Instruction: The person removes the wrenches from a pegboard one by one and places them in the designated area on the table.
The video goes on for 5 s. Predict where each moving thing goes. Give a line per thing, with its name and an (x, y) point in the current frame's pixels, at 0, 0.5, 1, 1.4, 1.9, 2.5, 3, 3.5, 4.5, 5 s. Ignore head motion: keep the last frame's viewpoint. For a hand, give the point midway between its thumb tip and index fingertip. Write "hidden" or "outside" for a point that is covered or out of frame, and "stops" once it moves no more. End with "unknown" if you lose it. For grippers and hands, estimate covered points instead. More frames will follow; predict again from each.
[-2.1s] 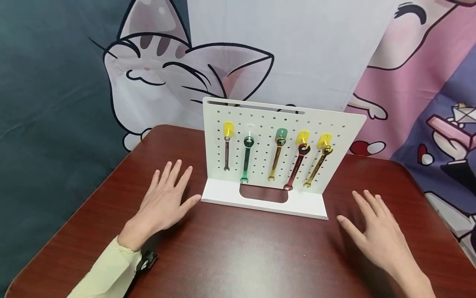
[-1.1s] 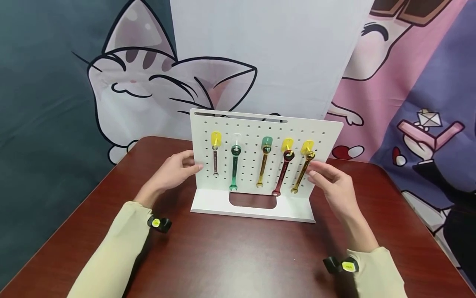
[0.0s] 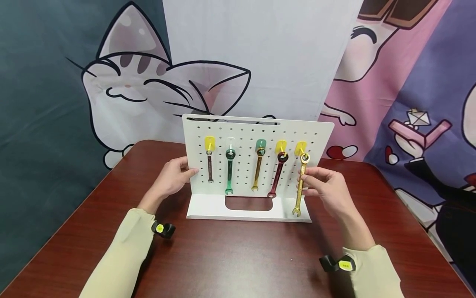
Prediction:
gold wrench: (300, 185) (306, 189) (308, 185) (312, 183) (318, 181) (328, 182) (339, 186) (348, 193) (358, 200) (362, 200)
right hand: (301, 175) (305, 175) (308, 171) (313, 171) (319, 172) (328, 172) (340, 175) (347, 181) (356, 188) (358, 189)

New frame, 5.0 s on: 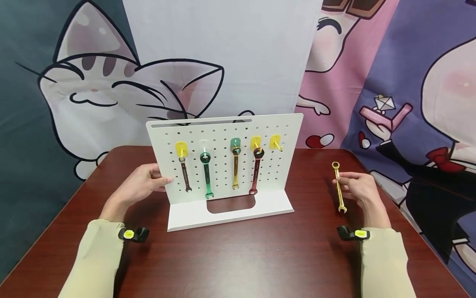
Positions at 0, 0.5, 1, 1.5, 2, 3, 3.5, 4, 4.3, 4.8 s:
gold wrench: (339, 187) (344, 192) (346, 193) stops
right hand: (335, 177) (342, 181) (343, 183) (343, 185) (344, 186) (346, 185) (349, 178) (332, 162) (315, 161) (293, 164)

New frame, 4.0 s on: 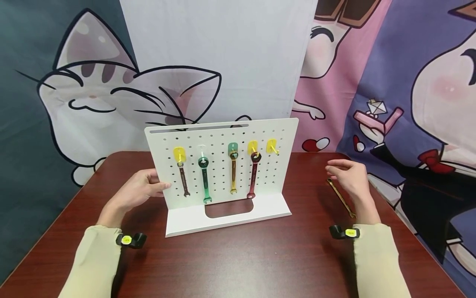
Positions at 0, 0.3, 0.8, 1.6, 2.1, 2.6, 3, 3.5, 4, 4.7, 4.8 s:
red wrench: (254, 175) (254, 175) (254, 175) (254, 175) (253, 175) (255, 182) (256, 185) (259, 188) (261, 191) (262, 187) (263, 187)
right hand: (328, 165) (311, 164) (290, 167) (260, 176) (251, 180) (252, 183) (254, 186) (255, 187) (255, 187) (257, 183) (258, 183)

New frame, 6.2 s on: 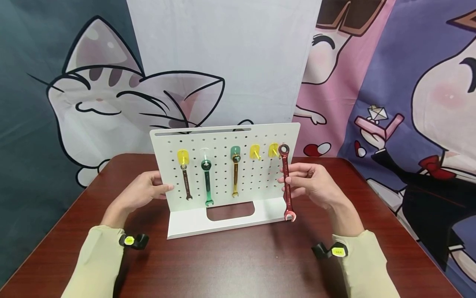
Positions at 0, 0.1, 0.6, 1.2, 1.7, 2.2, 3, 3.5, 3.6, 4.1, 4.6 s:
red wrench: (287, 182) (290, 182) (298, 181) (303, 181) (311, 181) (314, 185) (321, 192) (326, 195) (327, 197) (330, 201) (332, 203)
right hand: (283, 177) (287, 176) (295, 175) (300, 175) (306, 175) (311, 178) (318, 184) (322, 187) (323, 190) (327, 194) (330, 196)

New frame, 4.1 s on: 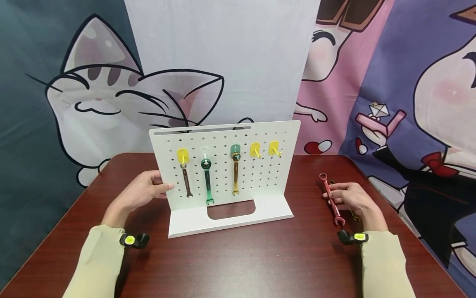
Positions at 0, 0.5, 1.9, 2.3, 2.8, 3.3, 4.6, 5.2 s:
right hand: (328, 192) (331, 194) (332, 194) (332, 194) (332, 194) (335, 193) (295, 178) (263, 177)

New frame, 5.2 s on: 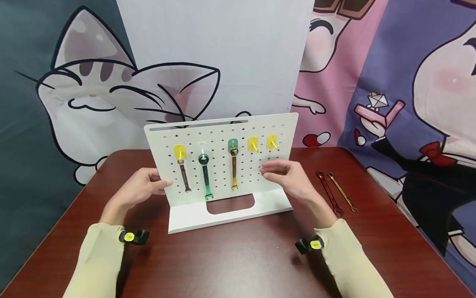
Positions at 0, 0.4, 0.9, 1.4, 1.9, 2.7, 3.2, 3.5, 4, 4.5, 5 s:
gold wrench: (234, 169) (234, 169) (234, 169) (233, 171) (237, 180) (239, 186) (241, 186) (242, 185) (243, 183) (249, 181) (254, 188)
right hand: (262, 172) (247, 169) (239, 171) (232, 170) (233, 176) (235, 177) (236, 176) (237, 176) (237, 173) (243, 170) (249, 179)

